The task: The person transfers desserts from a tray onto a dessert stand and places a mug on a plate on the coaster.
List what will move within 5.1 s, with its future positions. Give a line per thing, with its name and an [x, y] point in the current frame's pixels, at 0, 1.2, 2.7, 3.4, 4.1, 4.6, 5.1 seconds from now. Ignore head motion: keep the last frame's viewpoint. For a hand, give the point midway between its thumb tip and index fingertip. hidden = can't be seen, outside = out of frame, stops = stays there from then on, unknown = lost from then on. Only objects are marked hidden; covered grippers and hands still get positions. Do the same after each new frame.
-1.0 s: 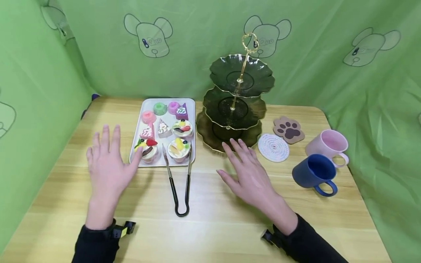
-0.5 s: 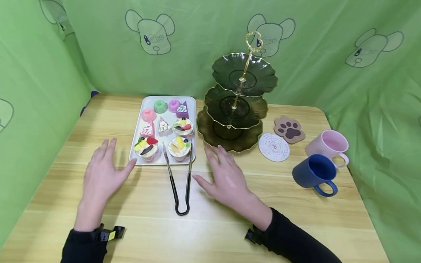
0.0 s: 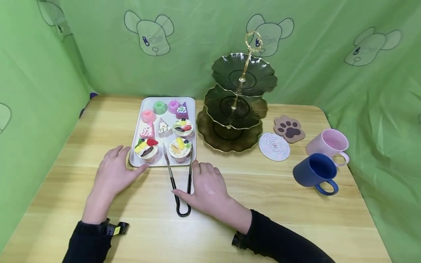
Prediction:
metal tongs with black handle: [181, 181] [185, 178] [203, 171] [205, 165] [218, 163] [246, 164] [262, 156]
cupcake with yellow and orange fruit: [180, 149] [180, 149] [180, 149] [179, 149] [192, 143] [223, 142] [242, 136]
right hand: [187, 175] [190, 176] [205, 174] [206, 164] [220, 161] [247, 164] [263, 157]

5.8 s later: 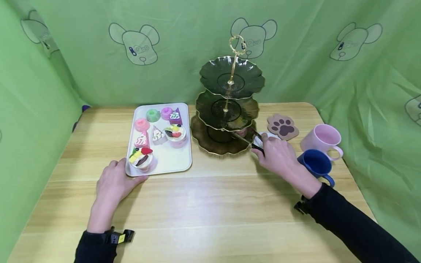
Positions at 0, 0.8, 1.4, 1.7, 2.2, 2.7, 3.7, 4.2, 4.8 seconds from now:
metal tongs with black handle: [255, 141] [254, 138] [269, 152] [261, 167] [223, 165] [203, 154] [193, 146] stops
right hand: [259, 142] [258, 137] [272, 153] [262, 166] [226, 162] [207, 152] [197, 145] stops

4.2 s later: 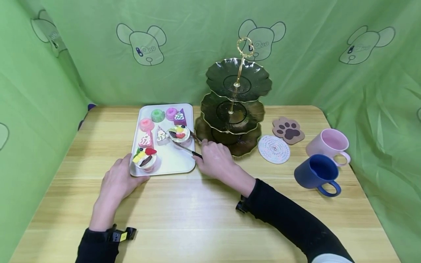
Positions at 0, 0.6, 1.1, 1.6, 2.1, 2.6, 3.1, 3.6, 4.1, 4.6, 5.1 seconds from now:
metal tongs with black handle: [197, 147] [197, 149] [198, 150] [204, 151] [218, 150] [229, 149] [230, 145] [230, 142] [229, 142] [234, 146] [249, 156]
cupcake with mixed fruit topping: [180, 134] [179, 136] [179, 138] [183, 137] [198, 133] [210, 132] [215, 130] stops
right hand: [201, 147] [202, 149] [202, 151] [209, 152] [222, 151] [232, 150] [234, 151] [234, 150] [234, 150] [238, 154] [251, 166]

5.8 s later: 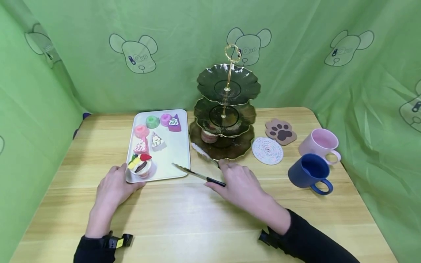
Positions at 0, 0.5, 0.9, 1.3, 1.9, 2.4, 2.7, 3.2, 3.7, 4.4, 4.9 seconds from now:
metal tongs with black handle: [212, 172] [185, 177] [172, 177] [165, 175] [165, 175] [175, 172] [191, 168] [220, 166] [238, 161] [245, 157] [243, 153]
cupcake with strawberry and chocolate: [140, 165] [140, 165] [140, 165] [140, 165] [140, 165] [149, 159] [165, 154] [196, 148] [215, 144] [226, 142] [226, 140]
right hand: [214, 172] [189, 178] [176, 177] [170, 177] [170, 177] [179, 173] [194, 171] [221, 166] [240, 163] [248, 162] [247, 161]

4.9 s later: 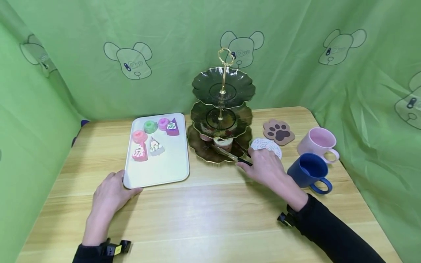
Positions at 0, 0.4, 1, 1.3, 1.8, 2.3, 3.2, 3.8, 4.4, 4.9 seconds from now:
metal tongs with black handle: [241, 155] [241, 155] [248, 156] [257, 160] [244, 170] [207, 168] [176, 161] [174, 158] [182, 161] [207, 155]
white triangular cake slice: [156, 147] [156, 147] [156, 147] [156, 147] [156, 147] [156, 147] [156, 147] [154, 147] [159, 148] [178, 139]
right hand: [245, 162] [245, 162] [252, 164] [259, 168] [245, 176] [210, 168] [181, 163] [179, 162] [186, 164] [208, 157]

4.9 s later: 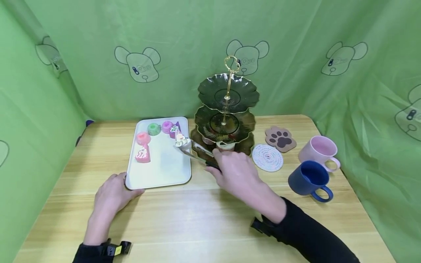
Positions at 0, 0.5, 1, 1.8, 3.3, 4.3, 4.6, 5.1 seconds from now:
metal tongs with black handle: [210, 159] [249, 150] [262, 140] [254, 129] [242, 158] [187, 150] [185, 147] [184, 144]
white triangular cake slice: [182, 141] [221, 127] [238, 122] [233, 117] stops
right hand: [211, 160] [250, 154] [265, 147] [257, 134] [245, 161] [193, 156] [189, 154] [189, 153]

